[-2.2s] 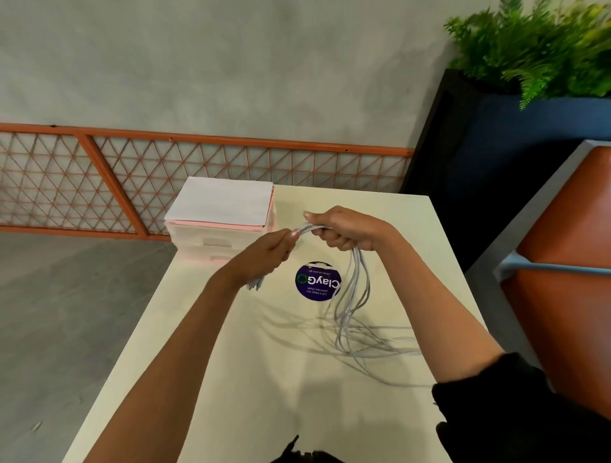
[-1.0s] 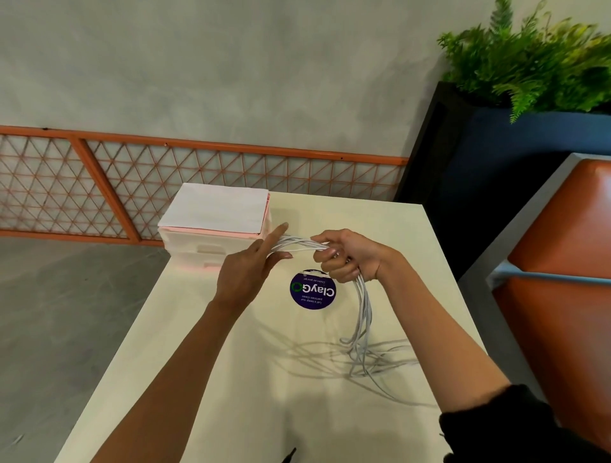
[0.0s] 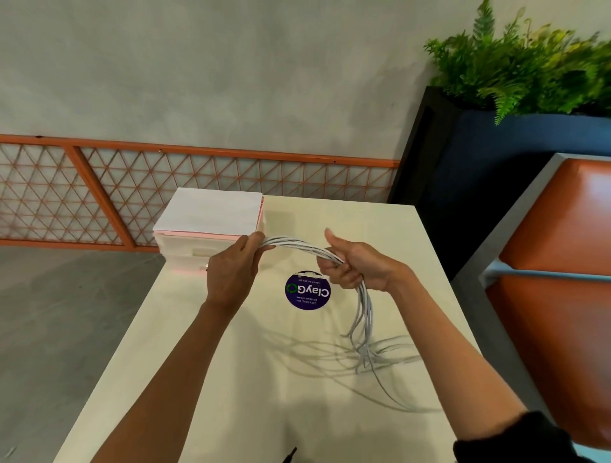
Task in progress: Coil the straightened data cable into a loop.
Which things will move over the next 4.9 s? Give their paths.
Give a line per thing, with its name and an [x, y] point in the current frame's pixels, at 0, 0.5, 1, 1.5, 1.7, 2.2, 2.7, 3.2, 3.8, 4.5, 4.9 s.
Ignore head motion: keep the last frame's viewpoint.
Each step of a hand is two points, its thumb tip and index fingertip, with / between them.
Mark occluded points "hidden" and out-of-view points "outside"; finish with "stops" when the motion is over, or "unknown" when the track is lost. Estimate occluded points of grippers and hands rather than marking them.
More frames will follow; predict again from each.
bundle of white data cables: [362, 289] [371, 269] [380, 258] [381, 262] [380, 271] [348, 243] [353, 223] [363, 224] [357, 206] [346, 229] [338, 220]
left hand: [265, 239]/[257, 238] [285, 240]/[287, 250] [306, 272]/[315, 262] [293, 222]/[318, 247] [306, 229]/[333, 241] [276, 202]/[307, 198] [278, 219]/[292, 240] [276, 208]/[305, 205] [286, 207]/[312, 207] [254, 188]/[284, 193] [246, 177]/[278, 179]
right hand: [322, 231]/[331, 266] [335, 210]/[353, 226] [330, 209]/[356, 223] [329, 210]/[342, 232] [330, 214]/[336, 244] [337, 236]/[338, 249] [359, 218]/[372, 234] [365, 210]/[358, 228] [372, 210]/[370, 210] [357, 241]/[359, 253] [347, 220]/[343, 244]

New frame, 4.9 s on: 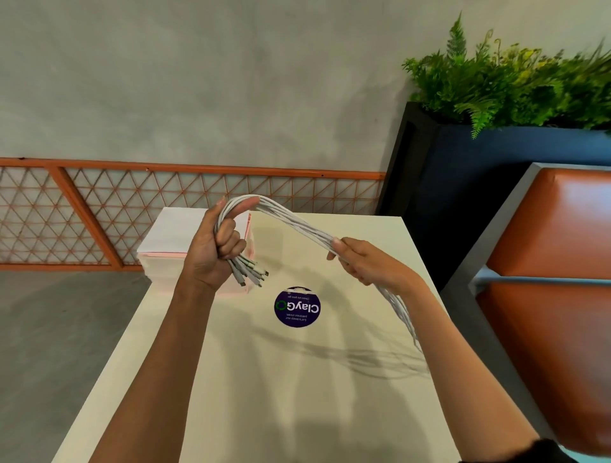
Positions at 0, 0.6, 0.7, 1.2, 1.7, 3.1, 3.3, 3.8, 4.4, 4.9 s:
bundle of white data cables: [321, 239] [336, 222] [337, 226] [335, 237] [308, 283] stops
left hand: [227, 200]/[260, 201] [240, 205]/[274, 203] [238, 207]/[271, 203] [250, 217]/[286, 228] [295, 230]/[296, 259] [312, 263]/[312, 294] [312, 261]/[315, 289] [301, 260]/[296, 280] [303, 252]/[302, 277] [296, 259]/[296, 273]
right hand: [330, 238]/[328, 262] [357, 231]/[353, 237] [352, 235]/[346, 242] [346, 237]/[344, 255] [315, 297]/[325, 294] [325, 266]/[342, 274] [322, 272]/[335, 274] [307, 272]/[316, 274] [304, 254]/[318, 271] [293, 252]/[313, 265]

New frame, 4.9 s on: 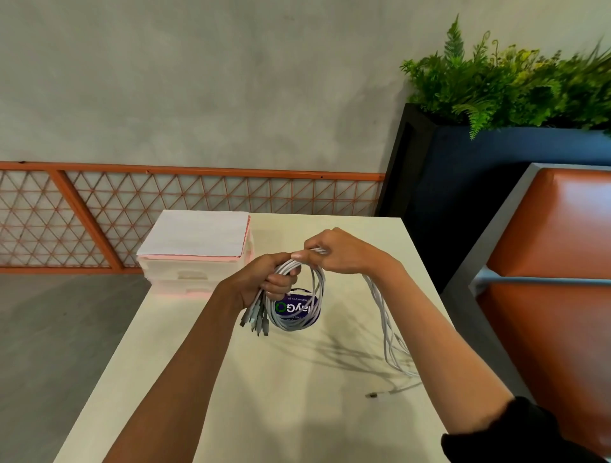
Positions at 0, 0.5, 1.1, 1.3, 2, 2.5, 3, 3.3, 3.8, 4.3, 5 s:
bundle of white data cables: [310, 284] [319, 289] [328, 282] [331, 279] [323, 278] [314, 269] [323, 259] [311, 244] [306, 245] [305, 248] [301, 224]
left hand: [294, 260]/[294, 275] [297, 245]/[292, 275] [296, 241]/[289, 260] [291, 236]/[289, 256] [291, 238]/[284, 265] [305, 247]/[296, 262] [282, 213]/[273, 243] [259, 197]/[258, 229] [251, 199]/[248, 228] [246, 202]/[247, 228] [227, 169]/[235, 196]
right hand: [291, 254]/[311, 267] [293, 252]/[315, 282] [313, 275]/[322, 277] [316, 267]/[323, 280] [331, 246]/[338, 242] [339, 236]/[347, 262] [333, 256]/[333, 252] [344, 253]/[345, 251] [346, 239]/[345, 266] [340, 253]/[344, 258] [343, 247]/[348, 259]

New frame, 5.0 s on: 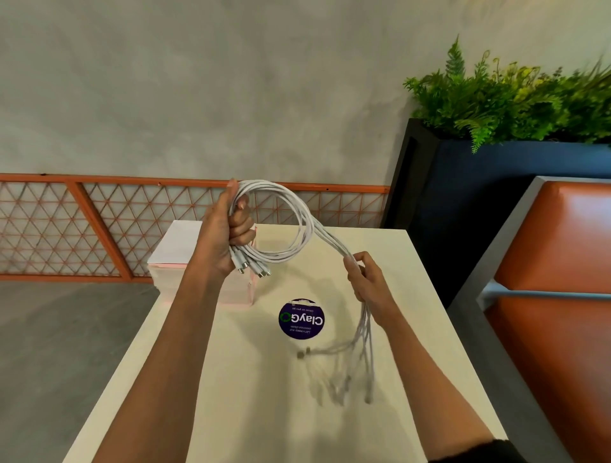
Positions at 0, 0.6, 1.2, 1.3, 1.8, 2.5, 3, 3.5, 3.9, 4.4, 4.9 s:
bundle of white data cables: [304, 234] [307, 238] [307, 232] [304, 231] [285, 226] [299, 239] [284, 237] [296, 242] [289, 240] [289, 232] [279, 228]
left hand: [234, 181]/[242, 207] [247, 187]/[249, 213] [239, 181]/[245, 206] [234, 181]/[242, 206] [214, 184]/[222, 207] [237, 198]/[241, 220] [219, 192]/[222, 216] [232, 198]/[235, 220] [221, 195]/[225, 218] [217, 184]/[223, 207] [203, 185]/[210, 207]
right hand: [346, 257]/[350, 269] [355, 259]/[351, 265] [366, 265]/[357, 267] [367, 263]/[355, 269] [355, 272]/[360, 276] [362, 273]/[359, 281] [375, 273]/[358, 297] [368, 272]/[356, 296] [355, 290]/[369, 292] [366, 286]/[371, 310] [368, 306]/[359, 312]

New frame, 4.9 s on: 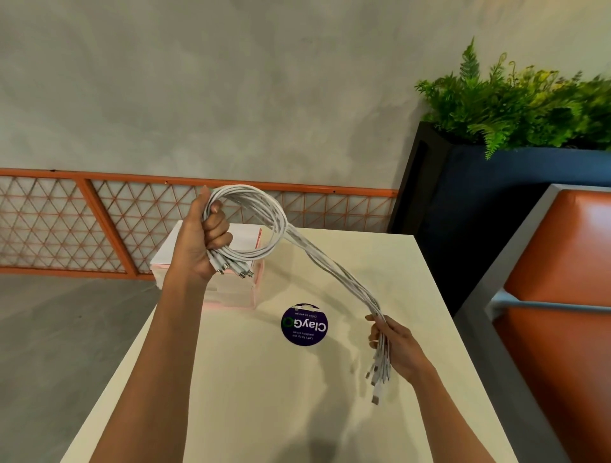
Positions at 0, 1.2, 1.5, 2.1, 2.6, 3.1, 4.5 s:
bundle of white data cables: [284, 234] [319, 280] [325, 280] [343, 295] [334, 302] [329, 297] [295, 296]
left hand: [207, 189]/[213, 212] [277, 230]/[274, 258] [283, 231]/[281, 259] [328, 262]/[317, 289] [316, 259]/[308, 285] [307, 252]/[300, 276] [262, 281]/[263, 302]
right hand: [374, 316]/[364, 322] [398, 335]/[386, 364] [377, 313]/[384, 338] [357, 260]/[360, 277] [318, 286]/[330, 296] [329, 272]/[329, 291] [352, 205]/[339, 220]

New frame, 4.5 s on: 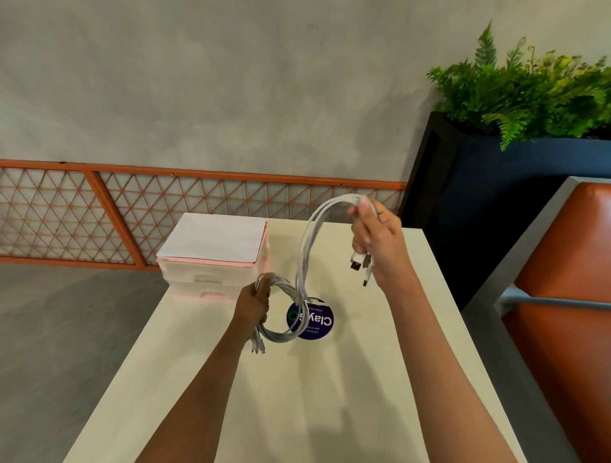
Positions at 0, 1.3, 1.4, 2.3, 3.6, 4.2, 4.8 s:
bundle of white data cables: [301, 291] [303, 255] [301, 256] [304, 257] [320, 277] [331, 269] [324, 265]
left hand: [267, 275]/[268, 297] [279, 208]/[279, 236] [274, 210]/[276, 236] [264, 218]/[280, 250] [266, 238]/[281, 260] [285, 234]/[292, 257] [292, 234]/[284, 230]
right hand: [360, 199]/[346, 215] [298, 259]/[307, 266] [299, 259]/[304, 268] [298, 247]/[310, 259] [343, 234]/[337, 255] [355, 225]/[355, 249] [344, 224]/[345, 251]

